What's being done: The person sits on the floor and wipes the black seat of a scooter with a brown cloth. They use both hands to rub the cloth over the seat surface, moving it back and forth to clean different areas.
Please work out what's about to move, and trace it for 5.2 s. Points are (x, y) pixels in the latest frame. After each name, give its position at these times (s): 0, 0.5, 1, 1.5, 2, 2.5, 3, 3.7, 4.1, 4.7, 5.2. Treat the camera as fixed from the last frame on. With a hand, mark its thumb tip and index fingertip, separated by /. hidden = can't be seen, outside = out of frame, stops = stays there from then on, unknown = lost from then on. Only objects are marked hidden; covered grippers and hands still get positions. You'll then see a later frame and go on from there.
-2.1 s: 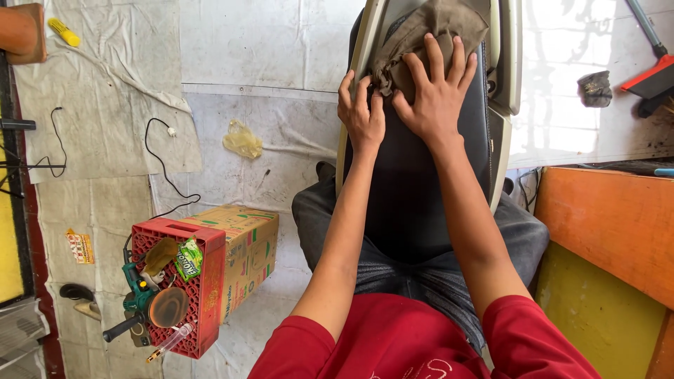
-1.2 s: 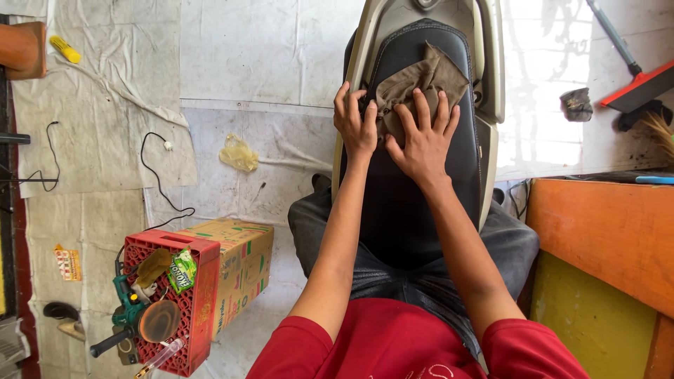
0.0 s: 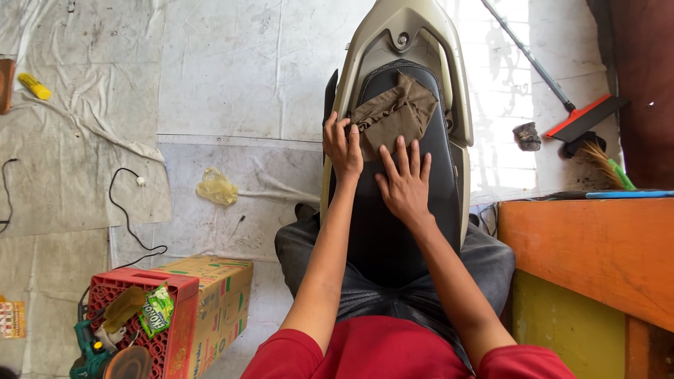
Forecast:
brown cloth: (395, 114) (386, 116) (378, 69) (359, 145) (379, 86) (364, 99) (366, 122) (376, 80) (365, 153) (380, 79) (362, 153)
left hand: (353, 126)/(348, 120) (409, 157)/(420, 136) (398, 83)/(394, 61) (377, 173)/(382, 151) (397, 119)/(400, 100) (384, 121)/(377, 100) (379, 158)/(379, 136) (388, 104)/(385, 81) (377, 188)/(377, 168) (386, 111)/(384, 86) (373, 188)/(372, 165)
right hand: (377, 176)/(384, 147) (380, 185)/(389, 158) (387, 221)/(387, 198) (376, 218)/(377, 205) (380, 218)/(381, 206) (379, 218)/(380, 206) (376, 217)/(378, 204) (382, 212)/(383, 199) (379, 216)/(382, 202) stops

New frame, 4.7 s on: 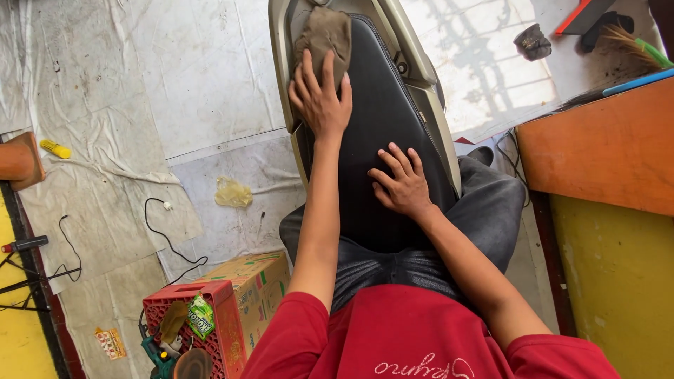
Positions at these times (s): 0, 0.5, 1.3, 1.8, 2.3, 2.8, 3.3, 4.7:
brown cloth: (322, 45) (333, 126) (337, 132) (326, 44) (345, 141) (339, 66) (356, 143) (356, 51)
left hand: (343, 76)/(328, 51) (358, 157)/(346, 136) (360, 168)/(352, 148) (340, 71)/(327, 47) (365, 176)/(358, 157) (356, 94)/(348, 69) (374, 181)/(372, 160) (381, 80)/(373, 51)
right hand: (375, 181)/(373, 171) (371, 182)/(368, 171) (373, 186)/(370, 173) (377, 181)/(374, 170) (376, 183)/(376, 169) (381, 180)/(380, 169) (415, 156)/(434, 129) (416, 148)/(430, 126)

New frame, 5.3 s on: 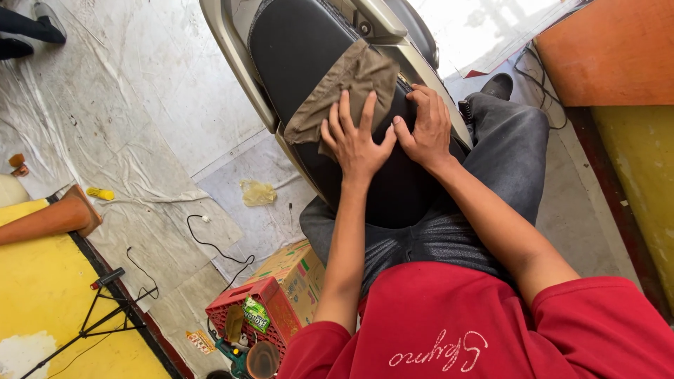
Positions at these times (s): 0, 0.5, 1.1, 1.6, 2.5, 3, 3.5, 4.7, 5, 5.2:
brown cloth: (345, 95) (315, 50) (308, 37) (324, 73) (320, 86) (294, 23) (322, 96) (317, 75) (309, 50) (317, 68)
left hand: (392, 125)/(372, 92) (371, 76)/(346, 40) (359, 43)/(330, 12) (383, 98)/(358, 66) (370, 110)/(352, 79) (346, 13)/outside (373, 112)/(350, 85) (379, 85)/(342, 58) (370, 25)/outside (393, 77)/(354, 39)
right hand: (395, 120)/(410, 95) (400, 114)/(410, 94) (400, 113)/(409, 93) (398, 118)/(405, 98) (396, 118)/(402, 97) (403, 109)/(409, 88) (400, 118)/(406, 97) (404, 112)/(413, 88) stops

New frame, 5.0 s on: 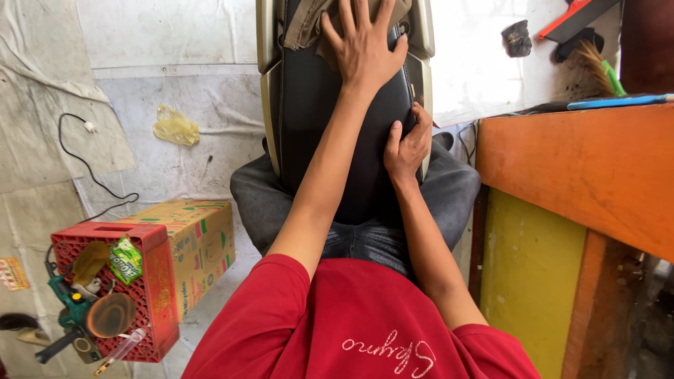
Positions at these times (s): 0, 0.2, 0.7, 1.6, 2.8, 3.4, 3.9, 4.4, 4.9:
brown cloth: (339, 19) (344, 41) (358, 52) (360, 69) (354, 21) (375, 57) (358, 20) (369, 34) (361, 48)
left hand: (401, 34)/outside (401, 90)/(395, 36) (403, 98)/(403, 35) (395, 117)/(402, 74) (396, 42)/outside (412, 101)/(424, 56) (406, 63)/(412, 15) (409, 62)/(416, 16) (398, 101)/(404, 58)

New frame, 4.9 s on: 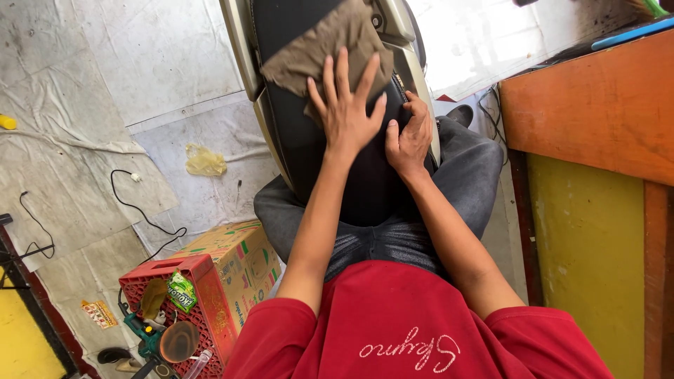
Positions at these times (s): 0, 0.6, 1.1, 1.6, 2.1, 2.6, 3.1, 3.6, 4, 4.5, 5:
brown cloth: (330, 55) (309, 9) (331, 94) (315, 24) (331, 92) (295, 14) (329, 52) outside (324, 57) outside (326, 58)
left hand: (383, 96)/(375, 54) (363, 24)/outside (368, 135)/(362, 101) (358, 62)/(334, 22) (359, 133)/(341, 99) (320, 82)/(290, 53) (314, 114)/(295, 96) (311, 123)/(297, 103) (309, 118)/(296, 101) (308, 111)/(297, 94) (311, 116)/(300, 104)
right hand: (394, 120)/(407, 101) (397, 118)/(408, 98) (390, 122)/(405, 96) (395, 120)/(407, 93) (354, 149)/(346, 128) (314, 65)/(311, 25) (333, 109)/(340, 67) (287, 38)/outside (334, 111)/(336, 83) (285, 30)/outside (337, 120)/(333, 88)

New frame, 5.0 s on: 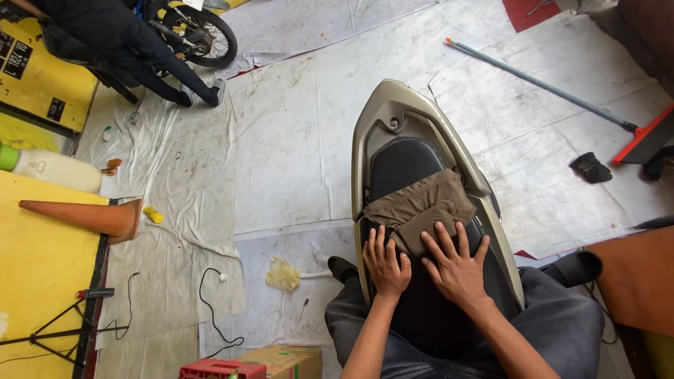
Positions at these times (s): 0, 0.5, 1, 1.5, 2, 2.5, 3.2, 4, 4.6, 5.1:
brown cloth: (423, 210) (412, 165) (420, 200) (412, 163) (425, 205) (400, 155) (413, 190) (420, 203) (414, 180) (416, 201)
right hand: (425, 261)/(426, 233) (403, 201)/(407, 171) (420, 252)/(425, 221) (383, 195)/(387, 170) (409, 246)/(414, 222) (377, 185)/(376, 156) (391, 223)/(393, 195) (402, 245)/(404, 216) (396, 224)/(397, 195) (400, 232)/(398, 204)

